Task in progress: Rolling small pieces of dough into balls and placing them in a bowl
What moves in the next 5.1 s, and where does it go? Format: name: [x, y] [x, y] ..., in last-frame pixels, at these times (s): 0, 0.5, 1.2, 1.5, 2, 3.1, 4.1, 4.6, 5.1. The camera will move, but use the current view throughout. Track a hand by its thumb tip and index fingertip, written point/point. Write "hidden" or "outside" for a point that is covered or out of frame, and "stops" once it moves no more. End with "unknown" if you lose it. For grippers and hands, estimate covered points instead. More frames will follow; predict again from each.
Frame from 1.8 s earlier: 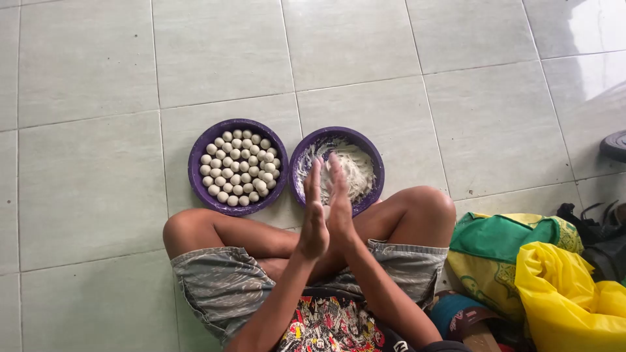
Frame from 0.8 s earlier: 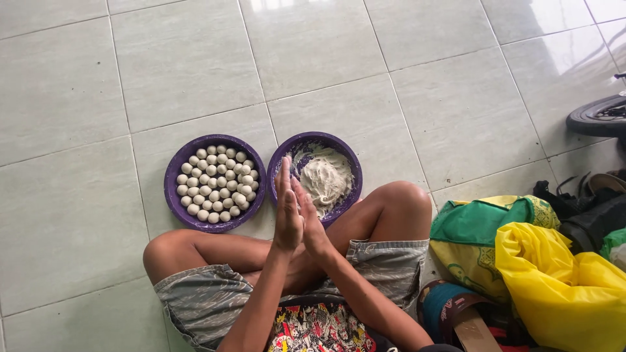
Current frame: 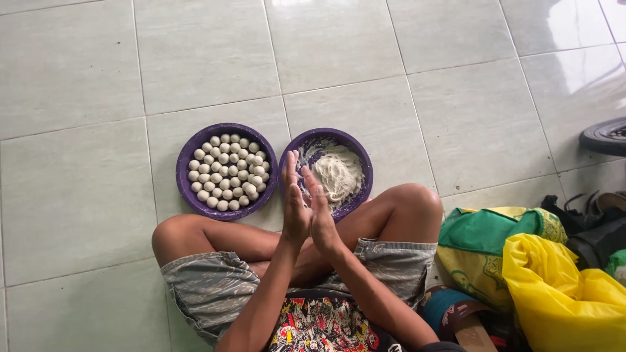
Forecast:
white dough ball: hidden hidden hidden hidden [310, 204] [319, 212] [315, 212] [312, 217] [310, 223]
left hand: [302, 195]/[300, 162] [301, 206]/[301, 166] [310, 212]/[311, 168] [298, 201]/[302, 162] [280, 192]/[289, 150] [302, 220]/[309, 183] [295, 217]/[304, 178] [265, 200]/[268, 164] [293, 208]/[296, 169]
right hand: [320, 188]/[307, 167] [339, 180]/[315, 154] [334, 182]/[322, 163] [327, 190]/[311, 162] [332, 180]/[314, 158] [337, 177]/[327, 151] [334, 178]/[322, 153] [324, 198]/[314, 175] [324, 192]/[315, 164]

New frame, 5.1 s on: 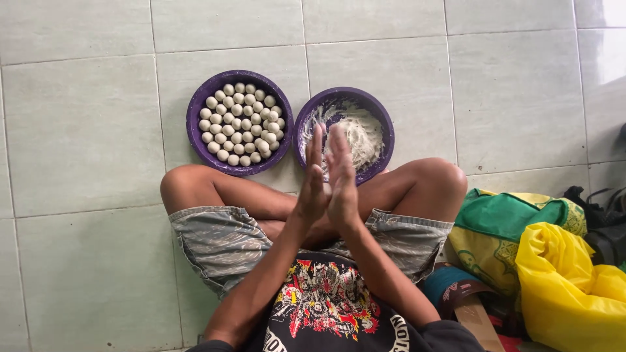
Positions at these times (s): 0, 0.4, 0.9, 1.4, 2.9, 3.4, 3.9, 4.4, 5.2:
white dough ball: [327, 188] [328, 192] [326, 181] hidden [233, 151] [227, 149] [256, 133] stops
left hand: [313, 170]/[318, 129] [314, 174]/[318, 125] [307, 178]/[314, 123] [299, 179]/[298, 133] [261, 157]/[253, 137] [257, 159]/[245, 132] [264, 172]/[258, 167] [282, 151]/[270, 147] [318, 176]/[310, 160]
right hand: [347, 156]/[339, 125] [339, 165]/[331, 139] [344, 152]/[331, 128] [323, 149]/[309, 131] [262, 167]/[264, 151] [270, 170]/[271, 158] [286, 167]/[281, 154] [354, 150]/[350, 144] [342, 165]/[342, 164]

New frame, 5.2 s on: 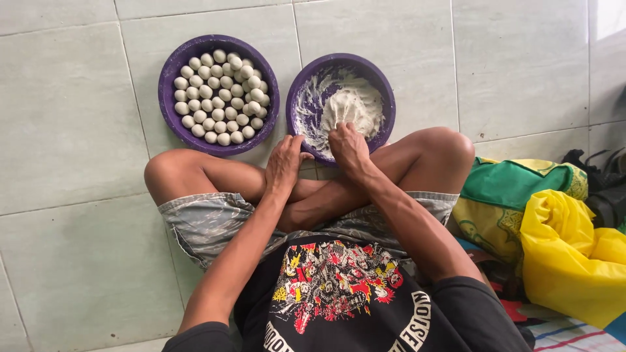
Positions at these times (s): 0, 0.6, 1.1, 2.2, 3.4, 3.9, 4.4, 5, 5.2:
white dough ball: hidden hidden hidden [338, 131] [338, 162] [341, 154] [351, 154] [340, 165] [330, 165]
left hand: [313, 156]/[304, 139] [314, 157]/[304, 142] [313, 156]/[305, 142] [290, 135]/[287, 123] [318, 157]/[323, 99] [322, 131]/[315, 75] [339, 159]/[337, 106] [330, 165]/[323, 106] [332, 168]/[326, 103]
right hand: [338, 142]/[336, 141] [329, 128]/[343, 122] [338, 137]/[341, 124] [324, 120]/[335, 78] [361, 121]/[341, 87] [376, 116]/[354, 83] [385, 108]/[365, 73] [345, 124]/[340, 87] [344, 139]/[333, 103]

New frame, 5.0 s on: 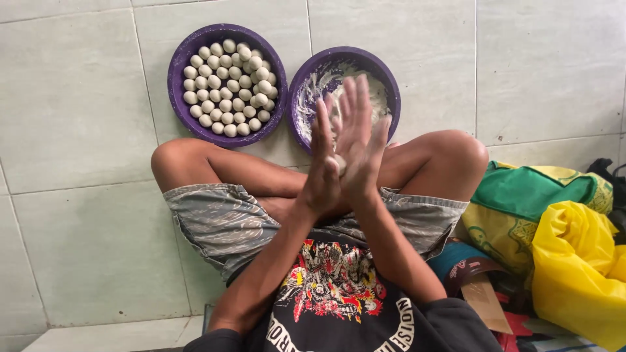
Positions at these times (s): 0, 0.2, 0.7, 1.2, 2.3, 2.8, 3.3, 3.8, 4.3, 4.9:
white dough ball: [338, 164] [328, 164] [336, 172] [325, 171] [304, 146] [306, 143] [310, 145] [306, 145] [307, 145] [307, 139]
left hand: [326, 165]/[324, 102] [326, 169]/[326, 99] [322, 170]/[320, 112] [295, 158]/[304, 100] [305, 141]/[310, 135] [304, 141]/[308, 134] [309, 142]/[311, 135] [303, 142]/[304, 135] [306, 143]/[306, 134] [305, 144]/[300, 117]
right hand: [345, 122]/[343, 83] [343, 138]/[335, 99] [375, 131]/[364, 82] [382, 121]/[362, 84] [315, 151]/[313, 145] [332, 141]/[335, 121] [328, 131]/[319, 147] [318, 137]/[317, 139] [325, 141]/[326, 140] [352, 119]/[340, 111]

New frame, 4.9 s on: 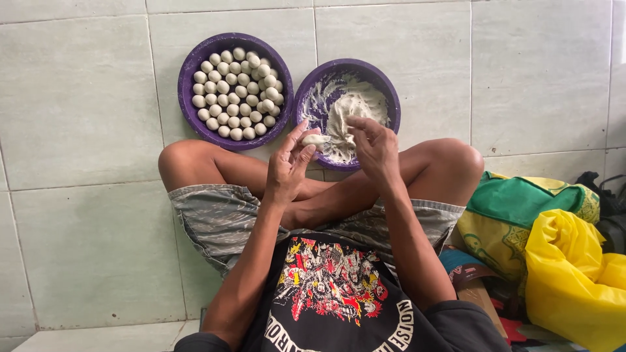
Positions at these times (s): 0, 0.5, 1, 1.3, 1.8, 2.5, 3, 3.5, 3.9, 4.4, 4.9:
white dough ball: [313, 141] [316, 154] [320, 168] [322, 177] [326, 169] [321, 160] [313, 142] [338, 150] [338, 148] [330, 138] [324, 136]
left hand: [311, 146]/[307, 120] [309, 137]/[300, 102] [319, 170]/[321, 126] [310, 172]/[309, 121] [315, 172]/[322, 118] [302, 150]/[314, 116] [314, 145]/[316, 131] [341, 159]/[334, 150] [337, 157]/[332, 150] [338, 145]/[326, 121] [331, 145]/[319, 135]
right hand: [356, 124]/[345, 117] [319, 149]/[323, 104] [331, 146]/[321, 119] [345, 131]/[329, 106] [347, 131]/[336, 103] [347, 113]/[334, 94] [349, 137]/[349, 132] [352, 127]/[351, 121] [356, 126]/[353, 124] [336, 128]/[332, 133] [328, 134]/[328, 130]

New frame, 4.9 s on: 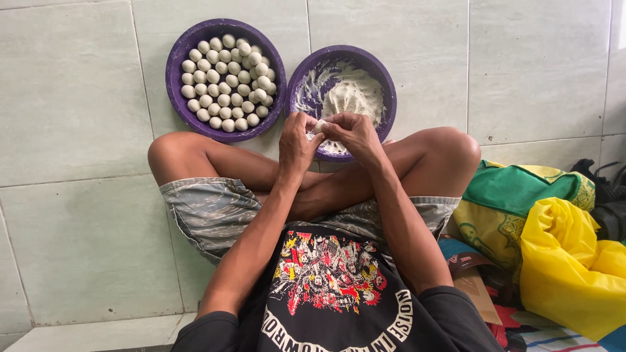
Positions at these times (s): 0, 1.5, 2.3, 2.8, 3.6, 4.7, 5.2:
white dough ball: [319, 127] [327, 124] [324, 128] hidden hidden [335, 147] [326, 148]
left hand: [326, 136]/[314, 126] [329, 128]/[321, 118] [330, 128]/[319, 101] [310, 122]/[303, 83] [325, 141]/[320, 88] [321, 137]/[324, 94] [311, 123]/[314, 76]
right hand: [323, 125]/[323, 121] [337, 111]/[323, 125] [334, 122]/[326, 106] [317, 105]/[306, 82] [354, 105]/[342, 73] [366, 107]/[349, 67] [347, 109]/[333, 77]

